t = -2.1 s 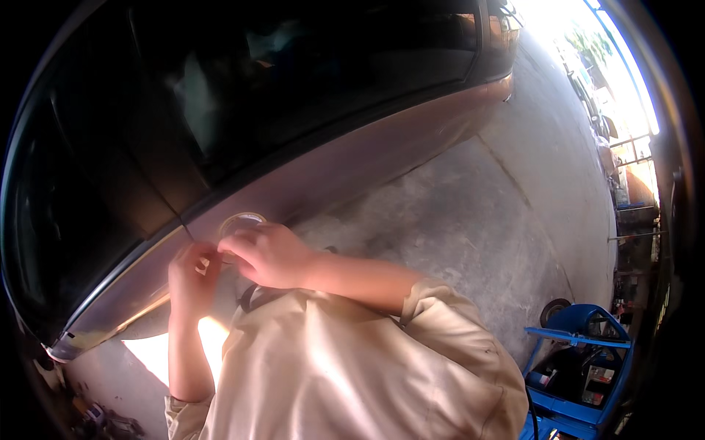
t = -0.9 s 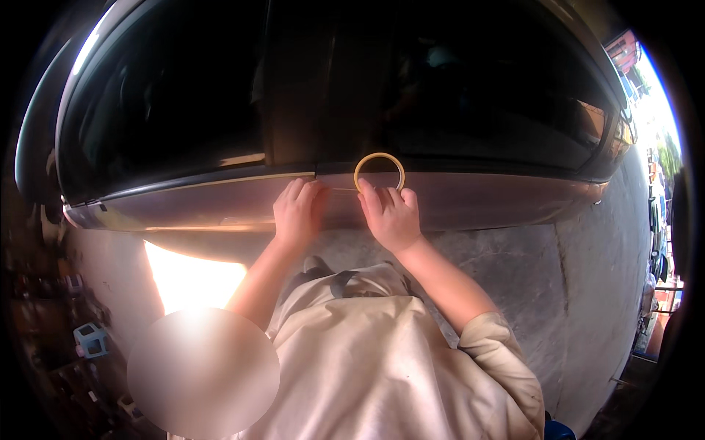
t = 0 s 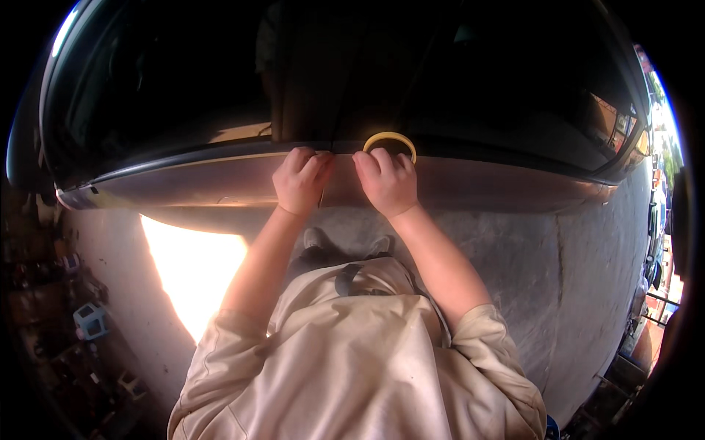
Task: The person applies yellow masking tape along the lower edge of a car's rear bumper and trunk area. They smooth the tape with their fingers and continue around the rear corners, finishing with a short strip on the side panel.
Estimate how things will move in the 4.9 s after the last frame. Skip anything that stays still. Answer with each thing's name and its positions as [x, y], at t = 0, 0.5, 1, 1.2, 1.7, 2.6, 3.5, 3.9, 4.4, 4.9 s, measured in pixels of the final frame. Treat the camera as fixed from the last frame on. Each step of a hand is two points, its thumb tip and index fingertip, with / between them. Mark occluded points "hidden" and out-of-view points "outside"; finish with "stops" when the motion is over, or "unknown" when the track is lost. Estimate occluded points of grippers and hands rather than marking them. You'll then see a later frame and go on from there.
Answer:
yellow masking tape roll: [390, 153] [389, 151] [388, 149] [389, 150] [393, 152] [396, 151] [394, 151] [406, 149] [454, 147] [453, 147]
left hand: [327, 159]/[327, 156] [328, 156]/[327, 155] [327, 156]/[324, 153] [327, 155]/[326, 155] [333, 158]/[327, 156] [332, 157]/[332, 150] [335, 163]/[340, 151] [342, 153]/[337, 149] [336, 149]/[328, 148] [354, 153]/[354, 146]
right hand: [361, 158]/[361, 155] [362, 158]/[360, 154] [360, 157]/[360, 153] [364, 158]/[360, 152] [360, 158]/[364, 156] [362, 158]/[367, 155] [361, 155]/[365, 154] [389, 164]/[376, 148] [427, 155]/[430, 157] [424, 153]/[429, 156]

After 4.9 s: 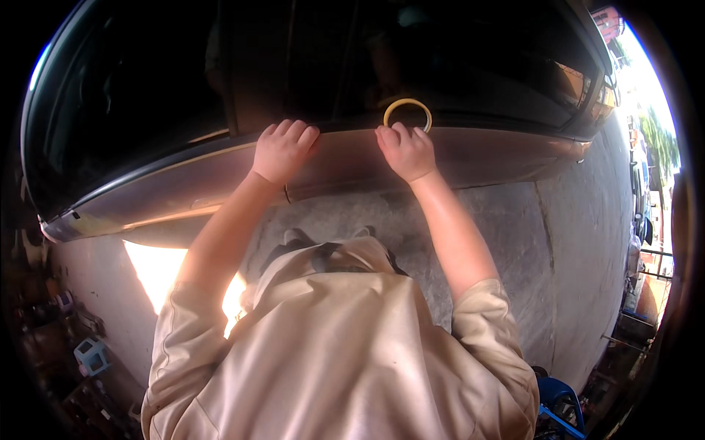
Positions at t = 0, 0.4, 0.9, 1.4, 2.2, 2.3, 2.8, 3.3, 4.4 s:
left hand: [313, 141]/[311, 134] [330, 137]/[331, 134] [284, 143]/[277, 140] [287, 145]/[286, 141] [284, 140]/[280, 139] [285, 139]/[280, 139] [284, 141]/[279, 141] [285, 139]/[285, 128] [304, 145]/[303, 138]

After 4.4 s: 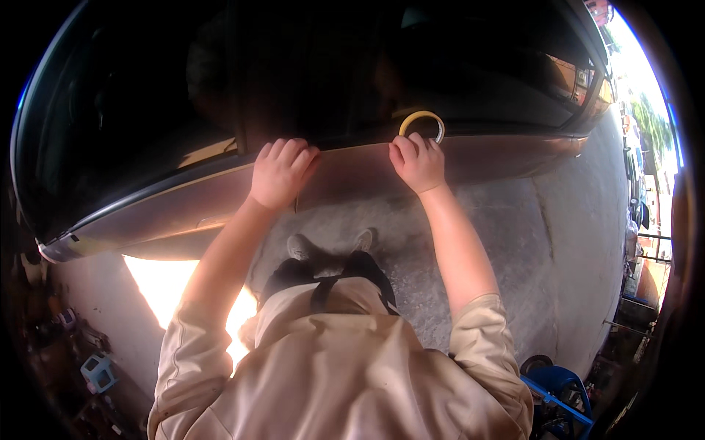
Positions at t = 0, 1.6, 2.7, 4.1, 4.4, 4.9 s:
left hand: [312, 159]/[311, 153] [292, 145]/[297, 146] [287, 143]/[290, 145] [279, 155]/[284, 148] [275, 159]/[279, 153] [305, 156]/[301, 149]
right hand: [393, 141]/[398, 141] [400, 134]/[407, 137] [399, 129]/[404, 133] [390, 137]/[397, 140] [386, 141]/[394, 144] [402, 139]/[408, 141]

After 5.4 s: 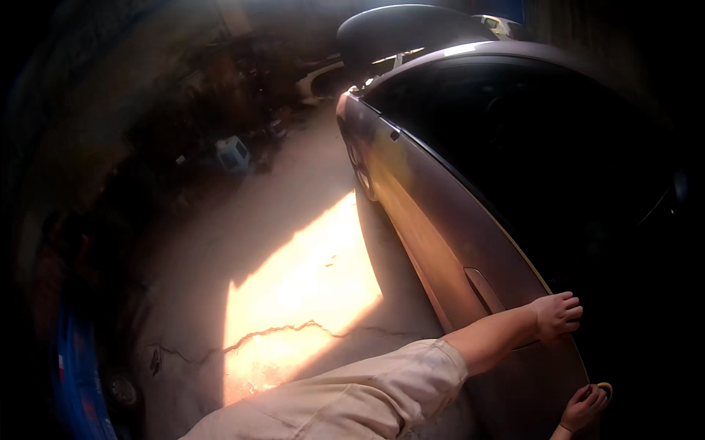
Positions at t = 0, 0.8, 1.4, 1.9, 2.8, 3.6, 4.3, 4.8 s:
left hand: [559, 339]/[568, 326] [561, 307]/[565, 309] [562, 305]/[564, 307] [554, 311]/[558, 314] [549, 314]/[552, 315] [550, 311]/[556, 313] [551, 316]/[558, 314] [558, 318]/[572, 327]

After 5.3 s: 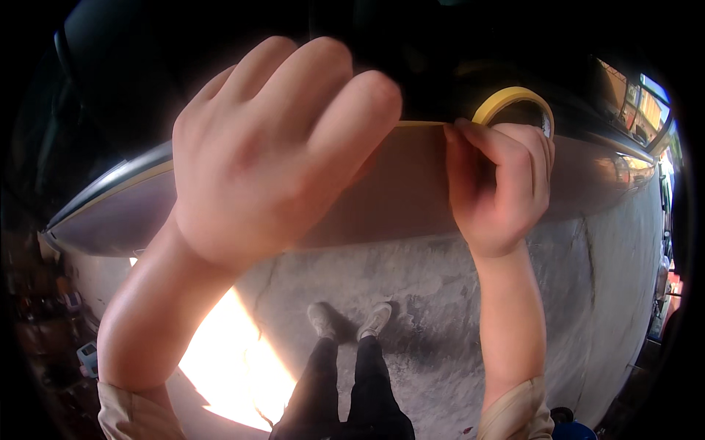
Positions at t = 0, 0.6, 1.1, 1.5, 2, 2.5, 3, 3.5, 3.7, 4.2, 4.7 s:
yellow masking tape roll: [512, 123] [499, 134] [498, 132] [499, 130] [504, 146] [528, 131] [537, 132] [533, 126] [530, 130] [535, 132] [588, 143]
left hand: [333, 113]/[344, 117] [205, 166]/[186, 182] [353, 130]/[351, 134] [388, 130]/[383, 133] [344, 157]/[339, 162] [350, 152]/[347, 164] [370, 134]/[370, 144] [447, 148]/[460, 132] [433, 133]/[447, 131] [419, 138]/[428, 136] [425, 156]/[436, 145]
right hand: [446, 124]/[463, 126] [427, 133]/[445, 136] [429, 134]/[447, 133] [431, 136]/[444, 126] [466, 172]/[483, 158] [497, 154]/[491, 148] [495, 149]/[501, 152] [495, 154]/[496, 145] [488, 150]/[491, 141] [511, 165]/[513, 156] [557, 161]/[564, 154]

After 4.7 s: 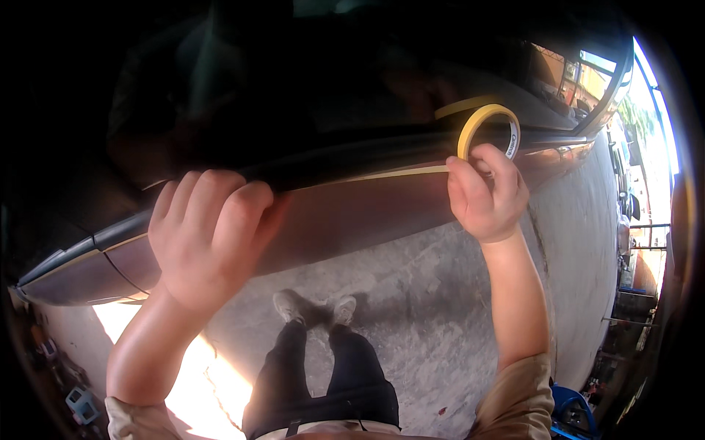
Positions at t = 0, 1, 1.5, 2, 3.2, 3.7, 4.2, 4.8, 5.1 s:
yellow masking tape roll: [489, 137] [492, 145] [494, 142] [489, 144] [482, 149] [487, 151] [489, 151] [482, 151] [511, 141]
left hand: [271, 194]/[259, 193] [257, 204]/[245, 217] [280, 182]/[284, 191] [349, 157]/[377, 160] [362, 171]/[374, 158] [363, 175]/[373, 164] [379, 168]/[394, 147] [407, 160]/[415, 150] [407, 159]/[409, 154]
right hand: [452, 161]/[453, 156] [448, 170]/[457, 163] [460, 160]/[464, 151] [456, 162]/[460, 153] [443, 169]/[452, 164] [444, 175]/[455, 168] [446, 167]/[457, 165] [451, 171]/[464, 153] [482, 166]/[495, 153]

